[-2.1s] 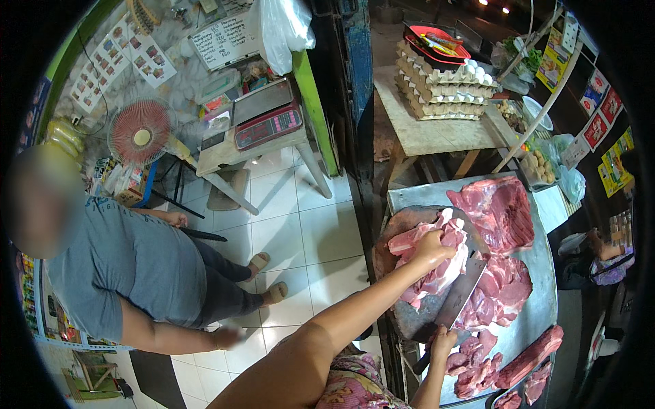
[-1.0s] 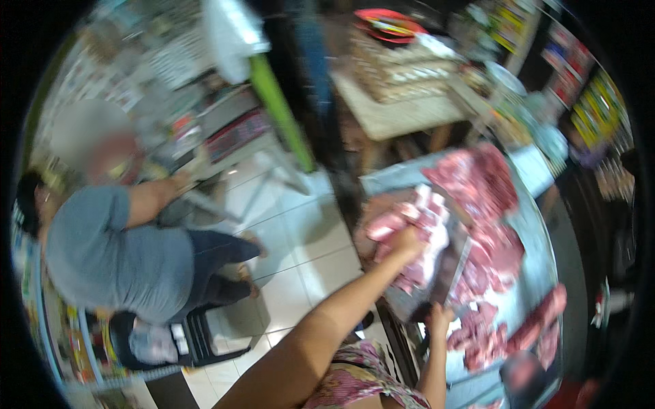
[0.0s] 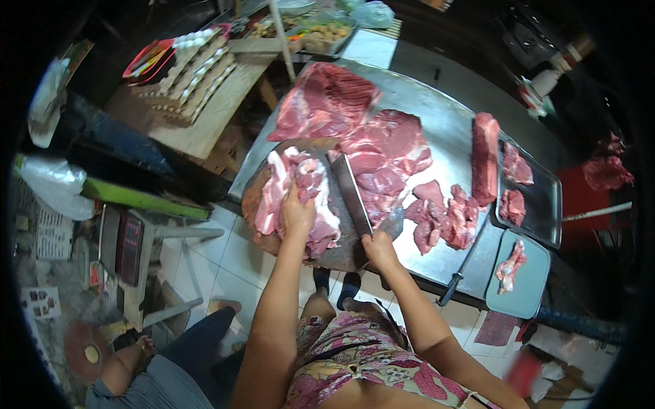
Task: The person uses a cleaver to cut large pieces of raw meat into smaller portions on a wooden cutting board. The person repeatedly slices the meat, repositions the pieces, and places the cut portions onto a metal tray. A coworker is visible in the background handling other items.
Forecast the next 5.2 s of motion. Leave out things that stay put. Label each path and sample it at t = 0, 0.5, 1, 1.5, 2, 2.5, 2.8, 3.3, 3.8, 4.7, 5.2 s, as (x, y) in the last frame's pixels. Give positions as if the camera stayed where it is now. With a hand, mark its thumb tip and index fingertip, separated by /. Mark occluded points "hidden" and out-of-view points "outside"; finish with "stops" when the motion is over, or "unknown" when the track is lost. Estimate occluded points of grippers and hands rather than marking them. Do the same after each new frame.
steel cleaver: (352, 198) (344, 205) (355, 190) (477, 169) (441, 198) (419, 185) (398, 176) (379, 181) (392, 206) (408, 221) (430, 243)
pile of fatty pork slices: (298, 201) (305, 205) (324, 202) (445, 152) (452, 156) stops
thick chunk of pork: (377, 190) (377, 190) (377, 190) (377, 190) (377, 190) (377, 190) (375, 175) (347, 171) (344, 182) (352, 183) (340, 179)
left hand: (310, 199)/(293, 182) (289, 201)/(286, 196) (325, 207)/(316, 181) (451, 154)/(435, 136) (334, 173)/(314, 168) (339, 178)/(326, 175) (357, 186)/(355, 191) (338, 183)/(334, 172) (332, 190)/(336, 187) (349, 206)/(347, 190) (377, 203)/(387, 189)
right hand: (367, 236)/(370, 241) (343, 243)/(346, 253) (359, 241)/(358, 247) (465, 192)/(463, 199) (442, 238)/(440, 243) (428, 223)/(429, 229) (417, 210)/(421, 213) (384, 222)/(386, 229) (386, 257)/(384, 265) (407, 272)/(405, 278) (418, 289)/(415, 296)

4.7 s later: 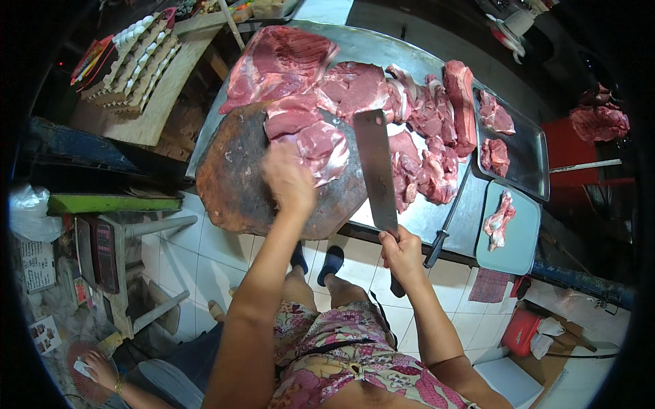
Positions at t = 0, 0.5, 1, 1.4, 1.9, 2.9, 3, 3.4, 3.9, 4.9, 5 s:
steel cleaver: (377, 176) (406, 199) (356, 190) (344, 194) (323, 199) (534, 203) (523, 331) (320, 197) (314, 201) (317, 187) (343, 90)
thick chunk of pork: (307, 141) (294, 139) (307, 143) (306, 144) (314, 147) (316, 150) (315, 148) (317, 146) (312, 147) (313, 151) (312, 153)
left hand: (308, 168)/(304, 150) (340, 160)/(350, 143) (313, 175)/(293, 170) (304, 171)/(284, 162) (277, 187)/(277, 185) (291, 180)/(283, 164) (290, 181)/(281, 165) (297, 180)/(288, 162) (299, 183)/(286, 164) (280, 176)/(275, 161) (278, 170)/(275, 158)
right hand: (382, 234)/(381, 241) (398, 252)/(396, 260) (359, 246)/(359, 254) (355, 249)/(358, 255) (340, 246)/(344, 251) (378, 256)/(359, 250) (398, 259)/(367, 242) (337, 244)/(343, 252) (328, 234)/(334, 238) (330, 241)/(335, 241) (333, 209)/(333, 209)

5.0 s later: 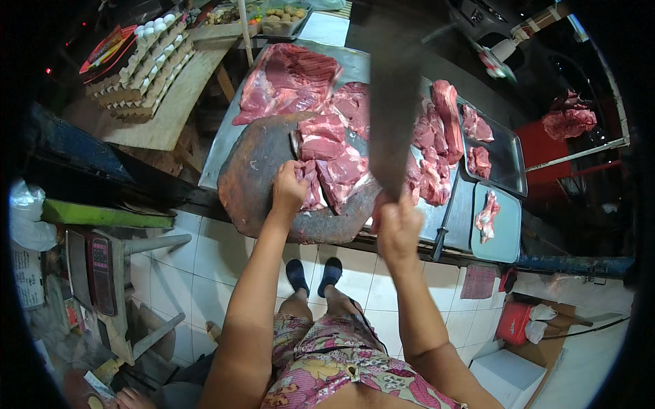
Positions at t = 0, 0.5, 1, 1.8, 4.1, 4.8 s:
steel cleaver: (393, 107) (322, 142) (320, 148) (314, 140) (361, 208) (332, 148)
left hand: (302, 178)/(299, 167) (315, 157)/(305, 142) (307, 156)/(299, 145) (285, 153)/(279, 143) (316, 192)/(313, 176) (327, 162)/(320, 146)
right hand: (386, 201)/(382, 202) (332, 181)/(334, 188) (336, 180)/(338, 187) (333, 185)/(337, 187) (373, 246)/(375, 251) (341, 180)/(346, 184)

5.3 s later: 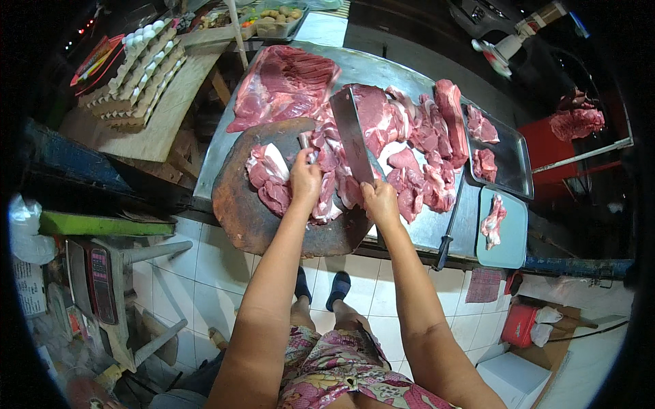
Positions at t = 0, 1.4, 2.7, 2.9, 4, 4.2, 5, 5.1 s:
steel cleaver: (352, 140) (339, 184) (510, 104) (327, 154) (376, 208) (395, 188) (386, 208) (392, 195)
thick chunk of pork: (327, 172) (333, 173) (329, 170) (332, 172) (340, 166) stops
left hand: (317, 166)/(314, 154) (317, 180)/(308, 159) (312, 170)/(307, 157) (305, 172)/(303, 160) (350, 201)/(345, 186) (348, 195)/(343, 186) (334, 198)/(332, 186) (333, 201)/(331, 189)
right hand: (364, 184)/(368, 192) (356, 226)/(360, 231) (406, 145)/(385, 158) (338, 185)/(343, 192) (390, 248)/(391, 252) (406, 237)/(404, 245) (393, 242)/(394, 253) (401, 234)/(400, 243)

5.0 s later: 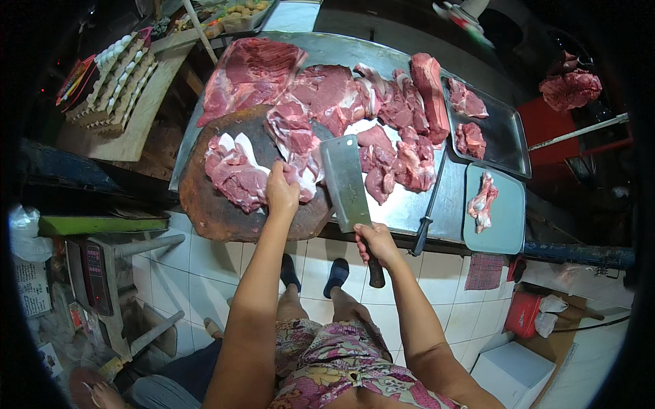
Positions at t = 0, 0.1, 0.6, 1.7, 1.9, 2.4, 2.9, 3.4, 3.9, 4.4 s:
steel cleaver: (346, 188) (346, 173) (320, 185) (509, 86) (293, 139) (354, 23) (288, 120) (305, 159) (286, 132) (370, 155)
thick chunk of pork: (294, 151) (297, 151) (299, 148) (305, 157) (307, 156) (303, 160) (290, 164) (283, 164) (272, 167) (273, 169)
left hand: (293, 181)/(289, 169) (292, 185)/(288, 172) (299, 177)/(293, 163) (287, 157)/(278, 149) (290, 142)/(280, 124) (275, 140)/(270, 131) (259, 144)/(252, 136) (239, 148)/(233, 135) (238, 157)/(231, 142) (238, 168)/(241, 164)
right hand: (355, 224)/(357, 237) (357, 216)/(359, 226) (340, 224)/(346, 229) (355, 99)/(343, 100) (316, 182)/(321, 184) (351, 107)/(345, 121) (318, 160)/(323, 164) (328, 197)/(338, 204) (313, 169)/(321, 176) (385, 195)/(388, 209)

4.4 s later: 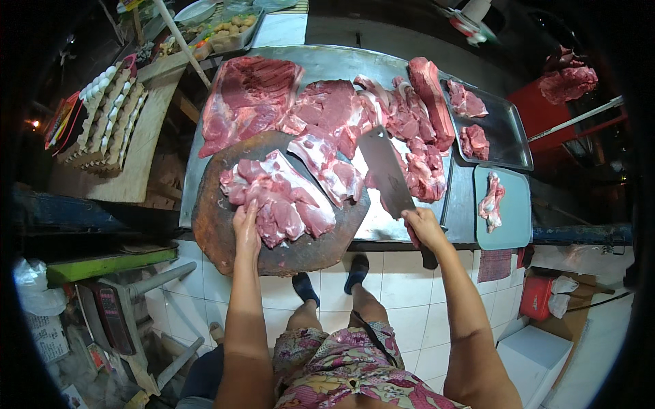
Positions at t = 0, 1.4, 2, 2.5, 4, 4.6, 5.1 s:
steel cleaver: (387, 176) (464, 141) (440, 165) (479, 161) (445, 154) stops
thick chunk of pork: (285, 194) (398, 124) stops
large ribbed pork belly slab: (249, 101) (249, 101) (249, 101) (249, 101) (252, 105) (249, 98) (221, 95)
left hand: (253, 200)/(254, 195) (370, 150)/(350, 131) (286, 251)/(279, 240) (343, 166)/(342, 159) (223, 107)/(216, 108) (229, 111)/(234, 105) (196, 96)/(203, 79)
right hand: (404, 213)/(408, 226) (465, 178)/(465, 186) (444, 209)/(445, 217) (467, 203)/(468, 213) (280, 112)/(298, 107) (279, 112)/(280, 107) (279, 85)/(271, 75)

